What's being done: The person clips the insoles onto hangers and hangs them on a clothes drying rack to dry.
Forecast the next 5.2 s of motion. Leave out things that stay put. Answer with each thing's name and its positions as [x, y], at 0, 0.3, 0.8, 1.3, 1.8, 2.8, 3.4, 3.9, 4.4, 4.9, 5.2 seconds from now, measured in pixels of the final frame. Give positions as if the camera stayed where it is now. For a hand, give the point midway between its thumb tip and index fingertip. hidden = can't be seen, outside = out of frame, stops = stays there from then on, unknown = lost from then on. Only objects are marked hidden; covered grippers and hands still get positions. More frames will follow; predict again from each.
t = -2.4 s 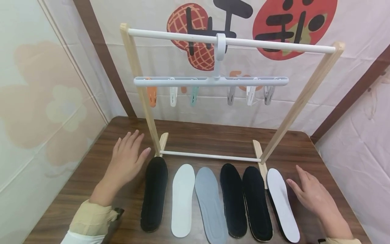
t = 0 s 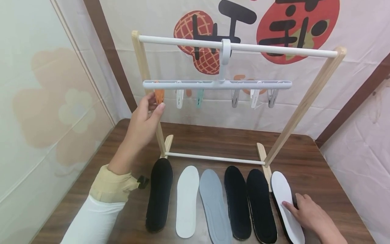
white insole with dark underside: [287, 207] [287, 208] [287, 207] [287, 206] [286, 205] [280, 198] [273, 195] [267, 191] [260, 187] [255, 185] [251, 183]
right hand: [280, 200] [279, 203] [278, 205] [280, 207] [280, 202] [273, 196] [267, 193] [260, 191] [254, 186] [249, 184] [246, 184]

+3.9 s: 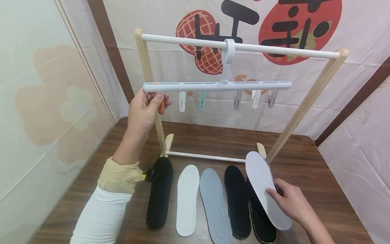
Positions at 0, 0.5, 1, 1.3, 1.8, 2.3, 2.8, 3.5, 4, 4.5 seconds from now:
white insole with dark underside: [267, 191] [260, 187] [255, 184] [251, 183] [247, 182] [242, 180] [235, 177] [226, 171] [218, 170] [212, 168]
right hand: [260, 191] [254, 186] [249, 184] [246, 183] [242, 182] [237, 181] [231, 179] [220, 172] [215, 172] [207, 170]

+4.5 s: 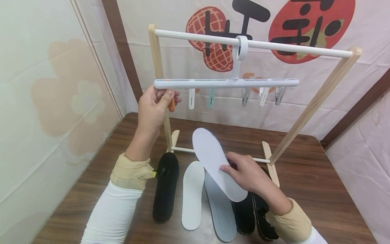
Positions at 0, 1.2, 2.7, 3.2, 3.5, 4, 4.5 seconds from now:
white insole with dark underside: [218, 165] [205, 162] [195, 156] [193, 153] [191, 151] [188, 149] [186, 149]
right hand: [213, 166] [201, 164] [192, 159] [190, 156] [188, 154] [184, 153] [182, 152]

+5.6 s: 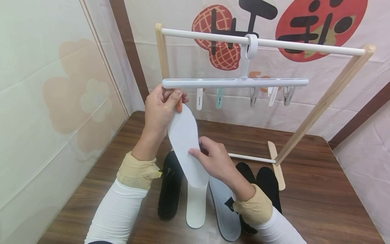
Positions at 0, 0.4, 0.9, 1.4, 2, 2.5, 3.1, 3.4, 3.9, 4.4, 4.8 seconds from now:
white insole with dark underside: [188, 146] [187, 146] [187, 146] [185, 143] [180, 139] [179, 134] [180, 131] stops
left hand: [173, 86] [174, 87] [174, 87] [173, 87] [174, 89] [173, 90] [175, 91] [174, 92] stops
right hand: [183, 149] [181, 150] [181, 149] [181, 149] [184, 150] [188, 150] [197, 153] [203, 156] [212, 159] [220, 162] [226, 166]

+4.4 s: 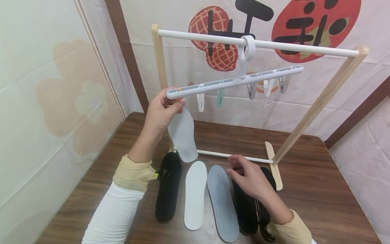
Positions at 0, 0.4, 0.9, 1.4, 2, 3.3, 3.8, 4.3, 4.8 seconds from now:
white insole with dark underside: [183, 134] [181, 135] [182, 134] [175, 125] stops
left hand: [175, 96] [174, 96] [171, 99] [165, 106] [161, 114] [180, 116] [186, 111] [190, 107] [194, 103]
right hand: [219, 164] [225, 167] [232, 171] [238, 174] [243, 182] [254, 190] [257, 193] [261, 195] [263, 197]

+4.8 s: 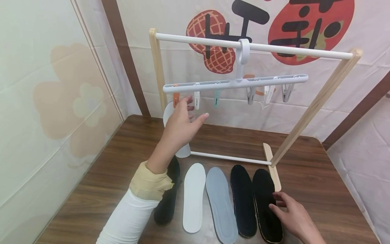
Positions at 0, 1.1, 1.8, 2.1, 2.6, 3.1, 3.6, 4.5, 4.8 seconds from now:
black insole: [267, 205] [267, 205] [269, 202] [267, 201] [265, 201] [265, 201] [266, 200] [265, 198] [264, 197]
left hand: [192, 105] [193, 100] [194, 98] stops

